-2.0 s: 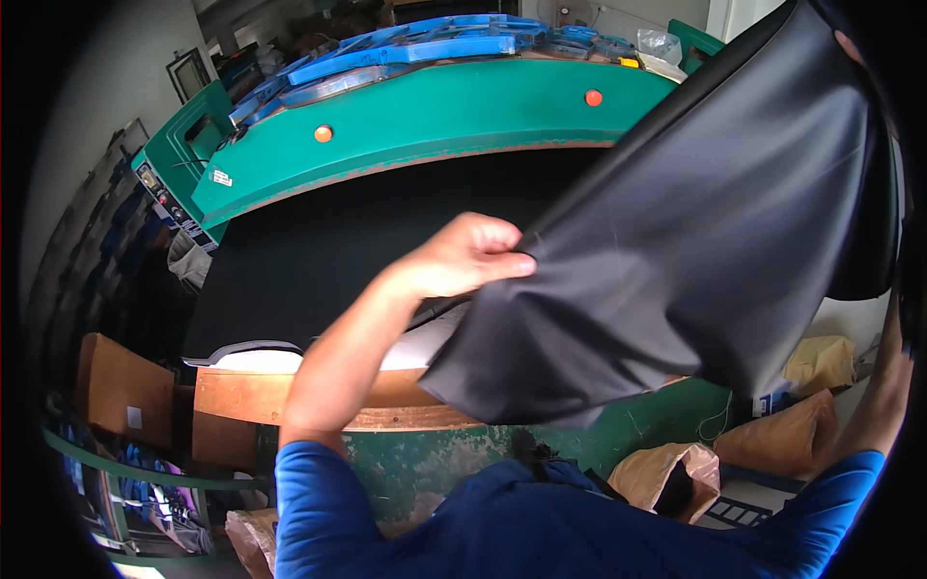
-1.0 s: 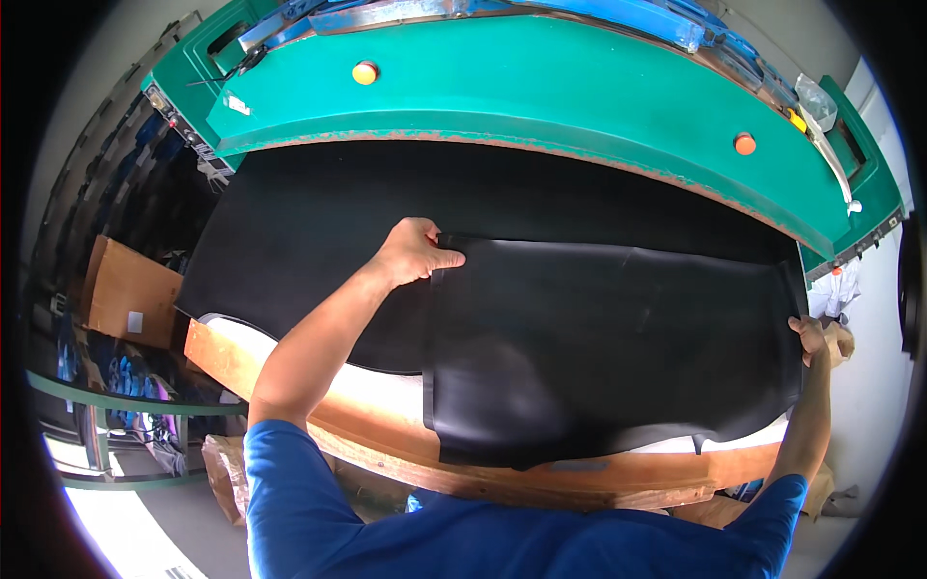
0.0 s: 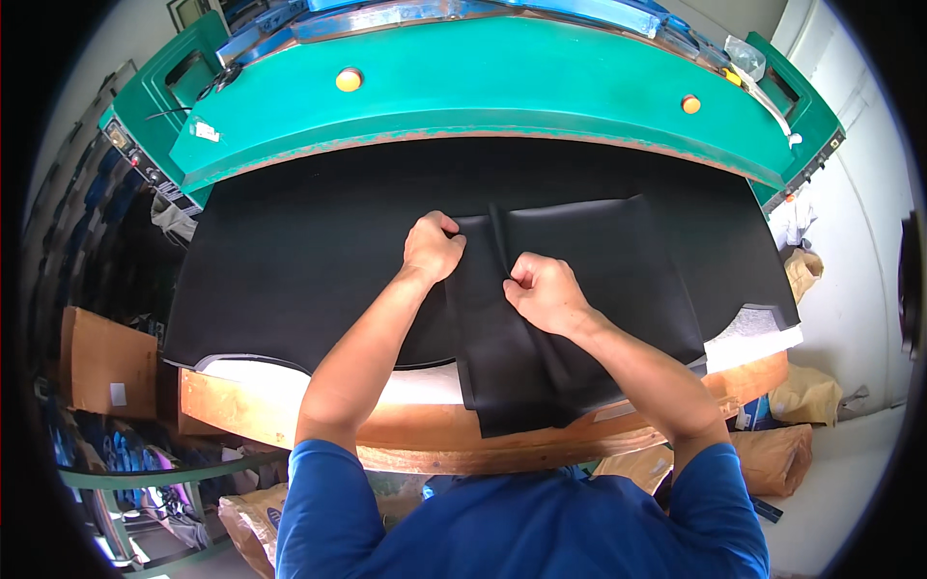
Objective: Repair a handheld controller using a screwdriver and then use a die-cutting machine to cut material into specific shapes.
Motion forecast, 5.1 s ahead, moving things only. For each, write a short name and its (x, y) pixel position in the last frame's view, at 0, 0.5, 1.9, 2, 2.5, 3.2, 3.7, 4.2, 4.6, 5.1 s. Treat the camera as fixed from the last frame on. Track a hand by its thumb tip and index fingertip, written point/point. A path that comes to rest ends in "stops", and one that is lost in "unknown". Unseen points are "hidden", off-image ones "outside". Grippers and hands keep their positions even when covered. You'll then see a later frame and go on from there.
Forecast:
black leather sheet: (572, 311) (543, 314) (509, 335) (509, 329) (481, 324) (184, 434) (134, 455) hidden (101, 510) hidden
left hand: (458, 238)/(451, 231) (452, 244)/(426, 227) (464, 315)/(428, 284) (457, 307)/(430, 285) (430, 302)/(422, 277) (134, 417)/(125, 422) (112, 472)/(108, 473) (157, 478)/(153, 475) (217, 503)/(217, 502) (228, 475)/(225, 472)
right hand: (508, 286)/(516, 286) (580, 242)/(598, 216) (553, 301)/(552, 296) (552, 296)/(554, 296) (529, 292)/(516, 281) (187, 346)/(164, 333) (114, 391)/(117, 403) unknown

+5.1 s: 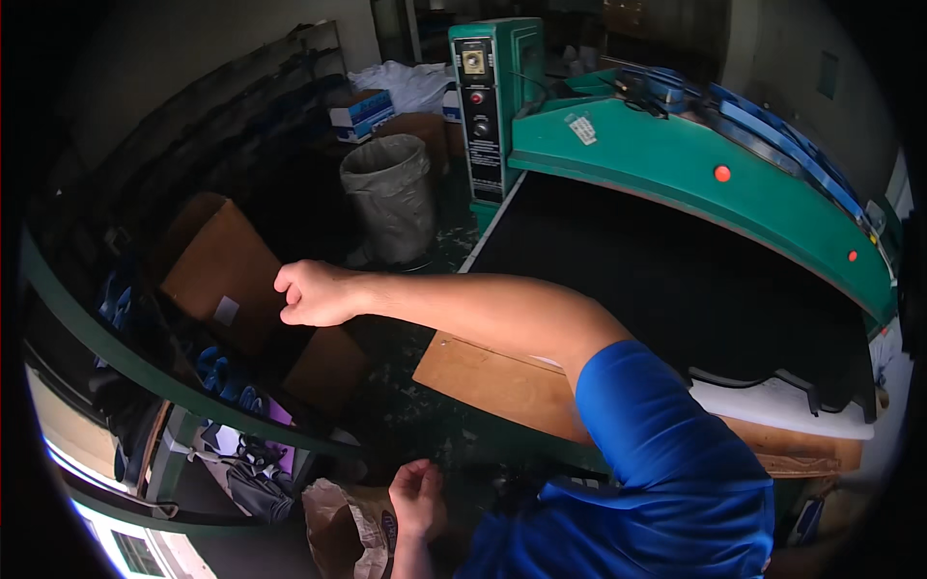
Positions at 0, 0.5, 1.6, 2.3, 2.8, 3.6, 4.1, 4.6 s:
large blue cutting die with crossbars: (782, 140) (782, 140) (778, 145) (839, 214) (861, 377) (834, 379) (819, 367) (813, 358)
left hand: (430, 471)/(426, 466) (553, 397)/(552, 392) (794, 159)/(776, 145) (859, 220)/(853, 200) (878, 344)/(886, 329) (816, 338)/(810, 328) (794, 315)/(788, 309) (788, 319)/(785, 301)
right hand: (285, 322)/(282, 293) (829, 206)/(828, 194) (887, 376)/(886, 372) unknown

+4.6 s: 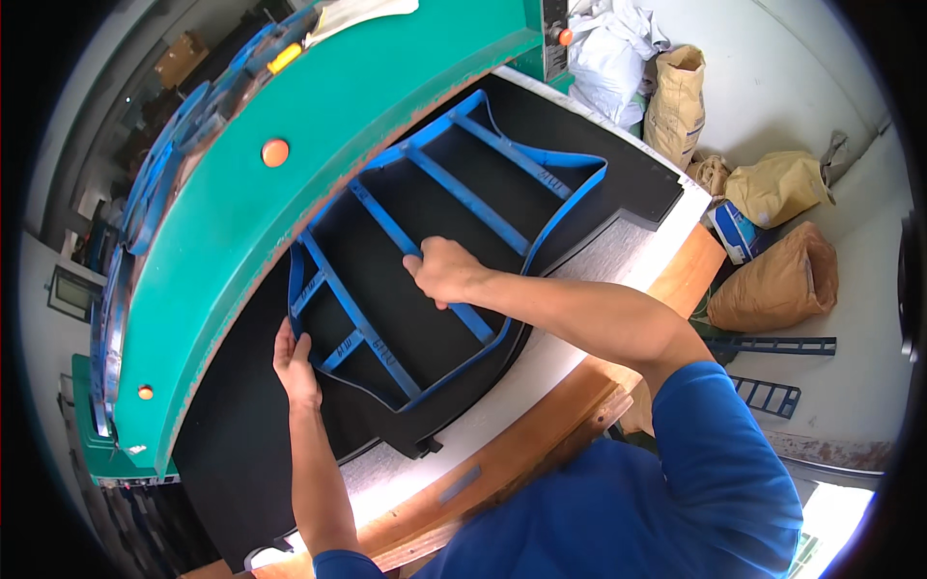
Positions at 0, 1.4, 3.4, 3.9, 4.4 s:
large blue cutting die with crossbars: (427, 253) (407, 290) (412, 272) (399, 284) (385, 311)
wooden sliding tray with black material stack: (420, 347) (420, 347) (420, 347) (420, 347) (350, 386)
left hand: (304, 336)/(290, 315) (302, 367)/(288, 343) (305, 345)/(294, 320) (293, 355)/(276, 344) (365, 546)/(364, 543)
right hand: (409, 257)/(428, 283) (398, 285)/(426, 295) (405, 265)/(429, 265) (396, 275)/(418, 283) (504, 431)/(504, 423)

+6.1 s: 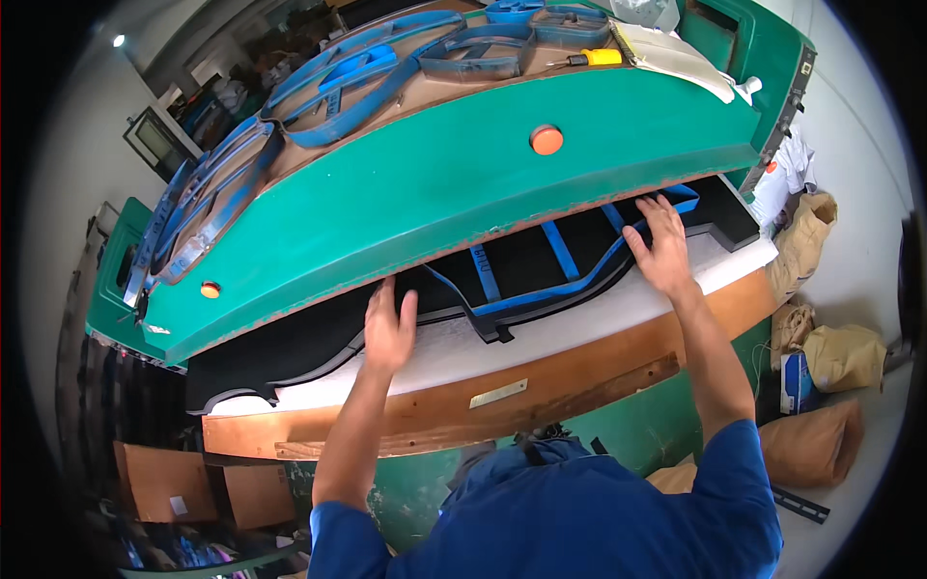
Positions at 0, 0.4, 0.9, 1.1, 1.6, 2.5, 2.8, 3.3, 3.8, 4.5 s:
wooden sliding tray with black material stack: (478, 326) (478, 326) (478, 326) (478, 326) (452, 343) (461, 296) (455, 273) (450, 273) (488, 310) (488, 310)
left hand: (402, 302)/(390, 286) (420, 257)/(416, 257) (409, 262)/(403, 256) (402, 334)/(388, 315) (376, 426)/(376, 428) (385, 409)/(385, 414) (387, 369)/(385, 374) (378, 372)/(376, 375) (221, 284)/(225, 290) (701, 303)/(696, 323)
right hand: (632, 234)/(642, 216) (626, 235)/(637, 223) (681, 254)/(674, 249) (621, 322)/(620, 315) (593, 355)/(598, 359) (563, 346)/(575, 360) (547, 318)/(556, 321) (525, 330)/(536, 334) (556, 131)/(564, 141) (720, 358)/(720, 367)

